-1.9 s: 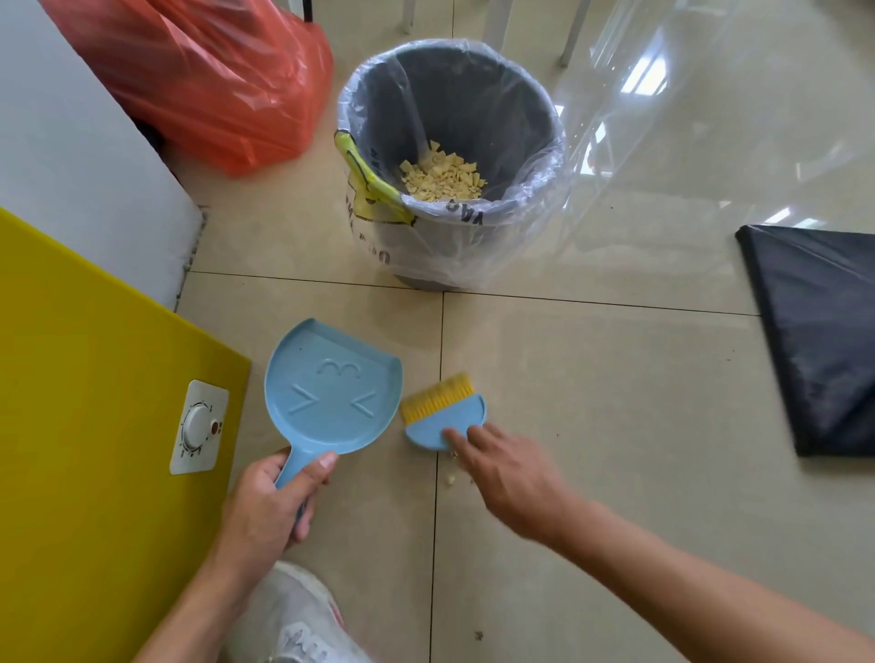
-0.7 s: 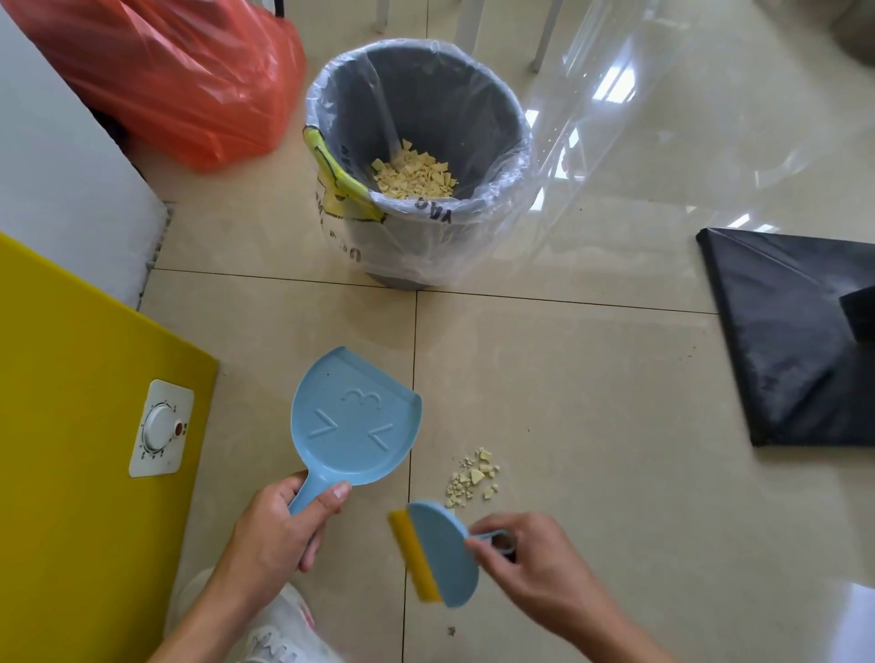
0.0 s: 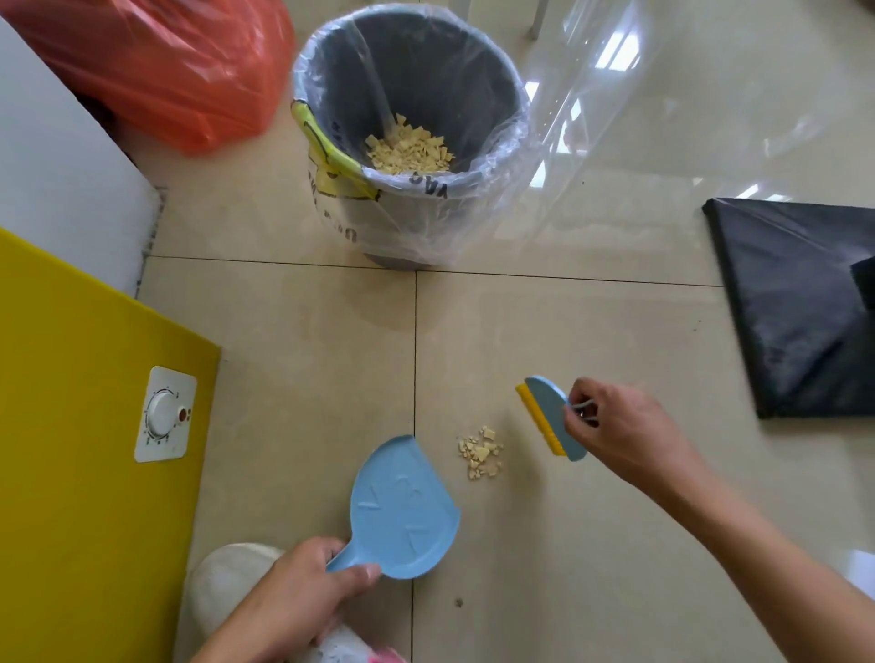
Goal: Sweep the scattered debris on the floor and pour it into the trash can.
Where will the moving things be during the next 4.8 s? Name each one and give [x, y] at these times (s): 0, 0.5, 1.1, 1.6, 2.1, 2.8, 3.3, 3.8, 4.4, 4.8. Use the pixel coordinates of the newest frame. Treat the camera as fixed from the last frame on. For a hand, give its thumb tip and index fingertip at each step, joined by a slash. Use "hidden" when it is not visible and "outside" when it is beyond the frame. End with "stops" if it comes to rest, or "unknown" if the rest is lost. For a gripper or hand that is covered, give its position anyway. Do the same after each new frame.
light blue dustpan: [402, 511] [439, 513] [425, 501] [416, 494] [386, 502] [382, 501] [376, 466] [336, 122] [401, 51] [364, 49]
blue hand brush with yellow bristles: [551, 417] [485, 430] [524, 449] [409, 499] [444, 424] [457, 428] [442, 434] [446, 57] [487, 72] outside
small pile of pale yellow debris: [480, 452] [477, 456] [402, 522] [396, 522] [365, 523] [359, 521] [360, 487] [276, 43] hidden hidden
left hand: [376, 563]/[355, 589] [411, 558]/[402, 572] [400, 548]/[379, 561] [393, 553]/[374, 568] [362, 554]/[344, 577] [356, 550]/[336, 573] [353, 527]/[334, 550] [347, 216]/[308, 265] [323, 114]/[334, 111] [362, 125]/[370, 155]
right hand: [566, 410]/[573, 415] [500, 457]/[511, 465] [535, 456]/[556, 474] [428, 539]/[448, 546] [477, 475]/[464, 458] [474, 453]/[481, 463] [468, 447]/[483, 473] [521, 62]/[511, 105] [522, 80]/[514, 98] [520, 24]/[517, 53]

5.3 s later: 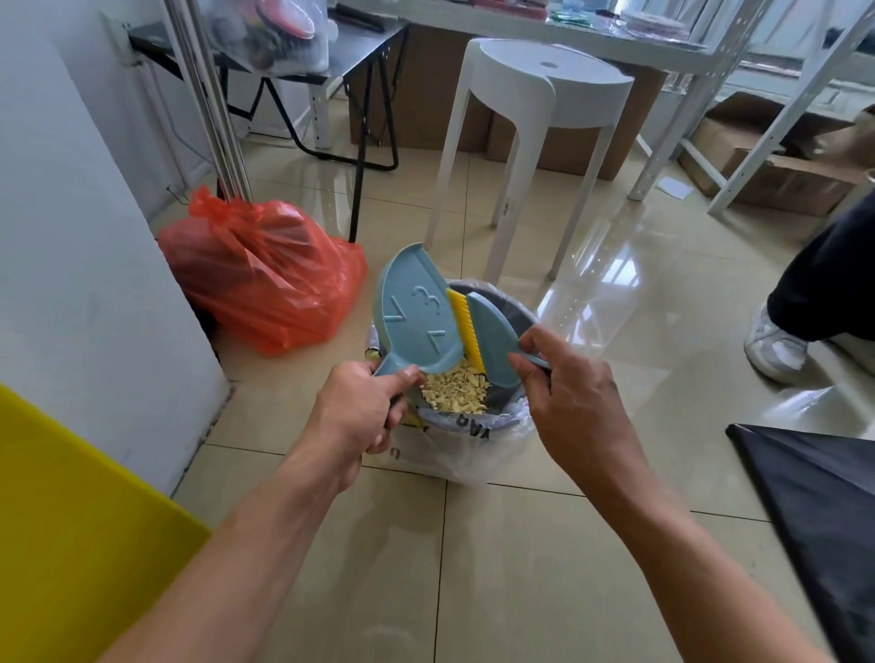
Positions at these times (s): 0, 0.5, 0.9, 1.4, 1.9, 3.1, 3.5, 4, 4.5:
light blue dustpan: [417, 314] [406, 290] [414, 316] [427, 348] [415, 341] [393, 332] [392, 342] [470, 582] outside
blue hand brush with yellow bristles: [487, 338] [497, 351] [480, 297] [508, 318] [480, 329] [549, 345] [535, 369] [669, 589] [572, 635]
left hand: [412, 368]/[421, 384] [398, 345]/[410, 362] [405, 369]/[412, 387] [407, 400]/[412, 423] [396, 390]/[403, 413] [374, 390]/[384, 406] [369, 406]/[378, 428] outside outside
right hand: [517, 355]/[521, 363] [535, 366]/[532, 371] [518, 307]/[516, 312] [540, 309]/[539, 310] [509, 315]/[508, 317] [590, 372]/[587, 378] [577, 397]/[573, 404] [709, 609]/[707, 620] outside

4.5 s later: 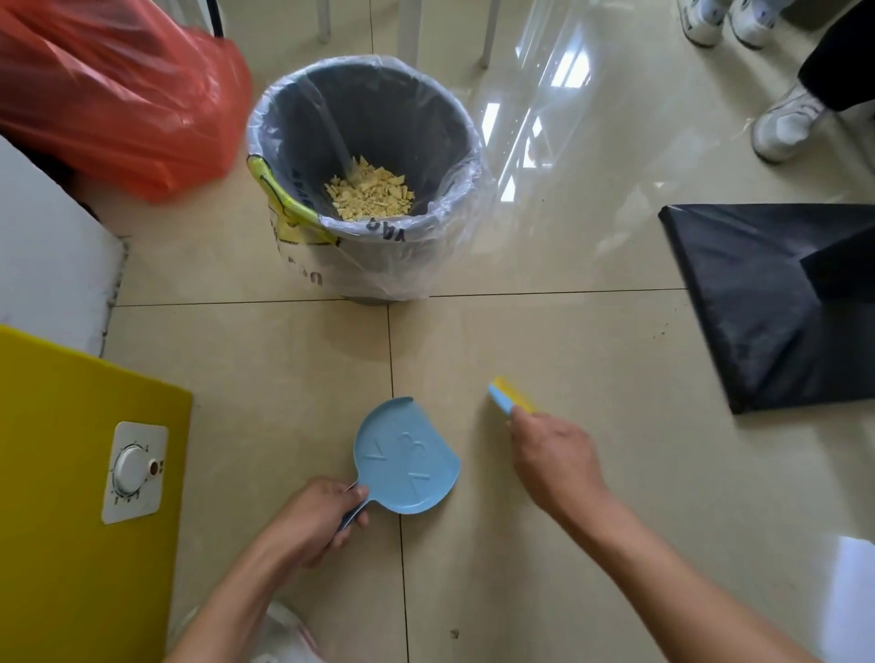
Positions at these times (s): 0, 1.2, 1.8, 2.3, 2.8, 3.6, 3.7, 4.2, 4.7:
light blue dustpan: [405, 459] [369, 434] [331, 73] [334, 104] [402, 71] [325, 109] [332, 166] [350, 324] [374, 335]
blue hand brush with yellow bristles: [507, 398] [407, 375] [443, 64] [383, 106] [477, 48] [377, 101] [343, 172] [362, 328] [375, 338]
left hand: [362, 483]/[362, 525] [324, 490]/[317, 529] [277, 151]/[279, 158] [297, 170]/[316, 201] [379, 145]/[418, 160] [318, 223]/[360, 242] unknown
right hand: [523, 443]/[521, 437] [446, 392]/[425, 374] [488, 75]/[485, 58] [439, 106]/[430, 107] [541, 68]/[515, 61] [429, 151]/[423, 214] [401, 216]/[410, 278] [360, 356]/[379, 404] [375, 372]/[387, 403]

